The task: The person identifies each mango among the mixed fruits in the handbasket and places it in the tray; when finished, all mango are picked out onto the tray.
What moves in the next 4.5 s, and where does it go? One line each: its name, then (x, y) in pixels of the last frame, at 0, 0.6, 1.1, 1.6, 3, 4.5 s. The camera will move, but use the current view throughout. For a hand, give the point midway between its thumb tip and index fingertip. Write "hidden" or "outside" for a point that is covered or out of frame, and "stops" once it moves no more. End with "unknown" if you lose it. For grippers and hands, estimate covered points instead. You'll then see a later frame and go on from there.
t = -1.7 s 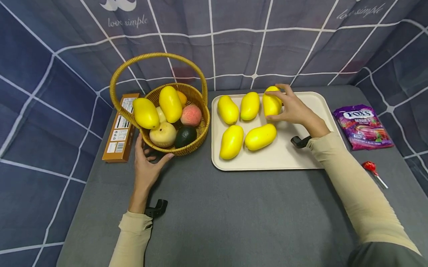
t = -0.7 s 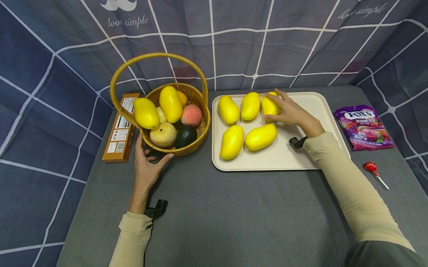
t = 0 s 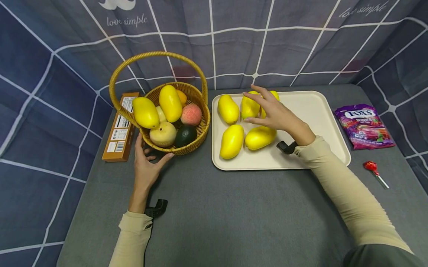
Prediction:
yellow mango: (170, 103) (170, 103) (170, 103) (170, 104) (180, 108) (252, 105)
right hand: (244, 107) (203, 117) (181, 115) (167, 109) (172, 113) (249, 110)

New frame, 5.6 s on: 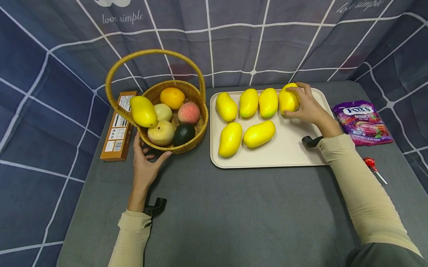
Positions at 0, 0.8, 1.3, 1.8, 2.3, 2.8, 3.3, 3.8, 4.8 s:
right hand: (286, 100) (286, 102) (267, 96) (241, 104) (216, 108) (193, 111) (163, 119) (133, 114) (133, 116)

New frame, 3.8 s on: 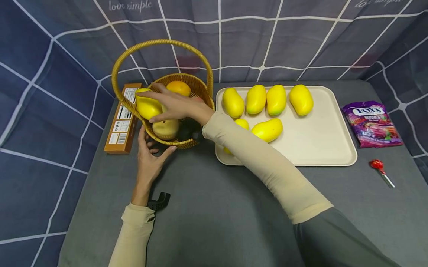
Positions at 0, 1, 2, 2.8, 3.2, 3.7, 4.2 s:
yellow mango: (148, 105) (149, 105) (177, 109) (215, 109) (235, 114) (258, 117) (290, 120)
right hand: (140, 108) (139, 110) (169, 118) (209, 119) (229, 124) (253, 125) (286, 128)

